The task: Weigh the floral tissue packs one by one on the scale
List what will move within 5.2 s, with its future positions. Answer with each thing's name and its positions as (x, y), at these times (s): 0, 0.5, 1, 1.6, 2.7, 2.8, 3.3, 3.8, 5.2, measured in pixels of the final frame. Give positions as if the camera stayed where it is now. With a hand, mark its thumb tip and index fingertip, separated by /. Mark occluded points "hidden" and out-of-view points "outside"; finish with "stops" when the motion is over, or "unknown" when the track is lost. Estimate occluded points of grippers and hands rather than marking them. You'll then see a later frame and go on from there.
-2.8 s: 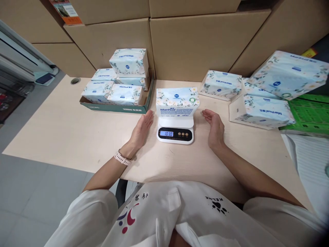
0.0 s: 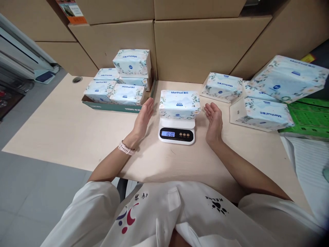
floral tissue pack: (179, 104) (179, 104) (179, 104) (171, 95) (124, 82) stops
floral tissue pack: (261, 114) (261, 114) (261, 114) (261, 114) (261, 114) (265, 115) (203, 102) (181, 107) (181, 107)
left hand: (145, 102)/(152, 96) (150, 105)/(157, 99) (151, 105)/(157, 99) (148, 101)/(155, 88) (245, 105)/(239, 100) (259, 104)/(242, 99) (184, 101)/(189, 93) (150, 112)/(154, 107) (148, 114)/(155, 111)
right hand: (218, 110)/(209, 102) (215, 111)/(206, 103) (216, 112)/(205, 104) (188, 105)/(185, 89) (311, 126)/(296, 115) (306, 123)/(289, 110) (229, 114)/(223, 98) (219, 118)/(209, 110) (215, 118)/(202, 114)

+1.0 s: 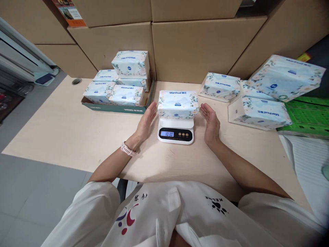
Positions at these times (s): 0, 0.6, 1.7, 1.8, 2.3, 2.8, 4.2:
floral tissue pack: (178, 104) (169, 95) (123, 83) stops
floral tissue pack: (259, 113) (259, 113) (259, 113) (263, 114) (201, 101) (180, 107) (180, 107)
left hand: (149, 106)/(156, 100) (147, 101)/(154, 89) (242, 104)/(237, 99) (256, 103)/(240, 99) (182, 101)/(187, 93) (149, 112)/(153, 108) (147, 115)/(154, 111)
right hand: (214, 112)/(203, 103) (186, 105)/(183, 90) (309, 124)/(293, 113) (304, 122)/(286, 108) (227, 114)/(221, 98) (218, 117)/(208, 109) (213, 117)/(201, 114)

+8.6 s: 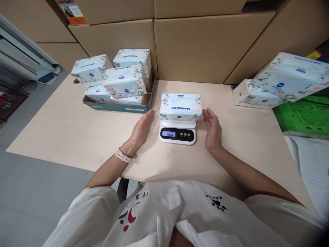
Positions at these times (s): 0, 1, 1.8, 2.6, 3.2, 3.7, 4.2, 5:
floral tissue pack: (180, 107) (180, 107) (180, 107) (165, 82) (112, 62) stops
floral tissue pack: (293, 76) (293, 76) (293, 76) (293, 76) (293, 76) (293, 76) (270, 65) (182, 106)
left hand: (146, 114)/(152, 109) (148, 113)/(156, 108) (150, 114)/(160, 109) (144, 104)/(143, 81) (91, 67)/(85, 57) (226, 50)/(236, 43) unknown
right hand: (215, 116)/(206, 108) (215, 117)/(205, 109) (209, 119)/(201, 110) (185, 106)/(181, 81) (135, 74)/(138, 62) outside/(310, 58) (307, 69)/(281, 63) (214, 114)/(205, 104)

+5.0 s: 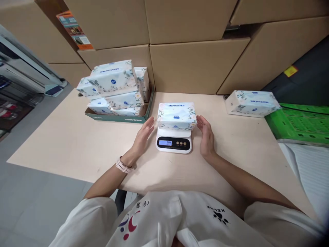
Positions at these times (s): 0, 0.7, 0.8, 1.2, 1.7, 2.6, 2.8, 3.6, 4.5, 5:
floral tissue pack: (177, 116) (177, 116) (177, 116) (177, 116) (177, 116) (177, 116) (177, 116) (172, 109) (122, 46) (122, 57)
left hand: (149, 125)/(154, 116) (143, 122)/(153, 118) (143, 122)/(153, 118) (143, 122)/(153, 118) (142, 122)/(153, 118) (143, 122)/(154, 118) (143, 122)/(154, 118) (156, 122)/(155, 102) (111, 49)/(112, 54) (117, 62)/(108, 61)
right hand: (206, 124)/(199, 114) (207, 121)/(198, 114) (206, 121)/(198, 115) (206, 122)/(197, 115) (205, 122)/(197, 115) (206, 122)/(196, 115) (206, 122)/(196, 116) (187, 118)/(184, 101) (132, 51)/(137, 41) (134, 63)/(137, 73)

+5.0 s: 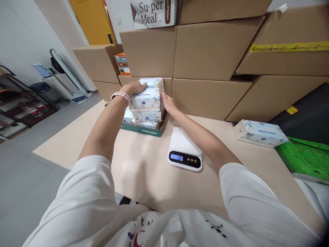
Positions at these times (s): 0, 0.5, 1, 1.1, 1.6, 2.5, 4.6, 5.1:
floral tissue pack: (152, 83) (159, 85) stops
floral tissue pack: (260, 133) (260, 133) (252, 127) (245, 120) (192, 132) (191, 134) (140, 81) (141, 80)
left hand: (147, 86)/(139, 84) (230, 94)/(230, 97) (253, 115)/(248, 112) (244, 112)/(240, 109) (177, 138)/(181, 128) (160, 133)/(167, 132) unknown
right hand: (161, 88)/(159, 94) (287, 120)/(281, 112) (285, 125)/(262, 122) (271, 124)/(255, 119) (207, 141)/(207, 130) (221, 144)/(214, 135) (151, 83)/(155, 72) (158, 112)/(153, 102)

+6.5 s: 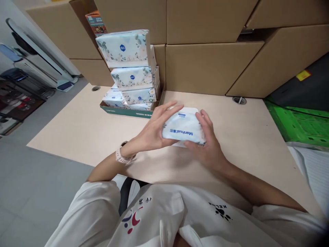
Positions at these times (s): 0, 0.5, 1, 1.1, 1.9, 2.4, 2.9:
floral tissue pack: (184, 126) (187, 115) stops
left hand: (184, 142)/(184, 106) (164, 94)/(169, 86) (153, 106)/(158, 100) (154, 109)/(161, 105) (156, 111)/(167, 108) stops
right hand: (183, 142)/(194, 111) (211, 111)/(205, 94) (223, 116)/(218, 107) (221, 119)/(216, 110) (218, 119)/(206, 112) (216, 119)/(205, 113) (216, 118)/(203, 114)

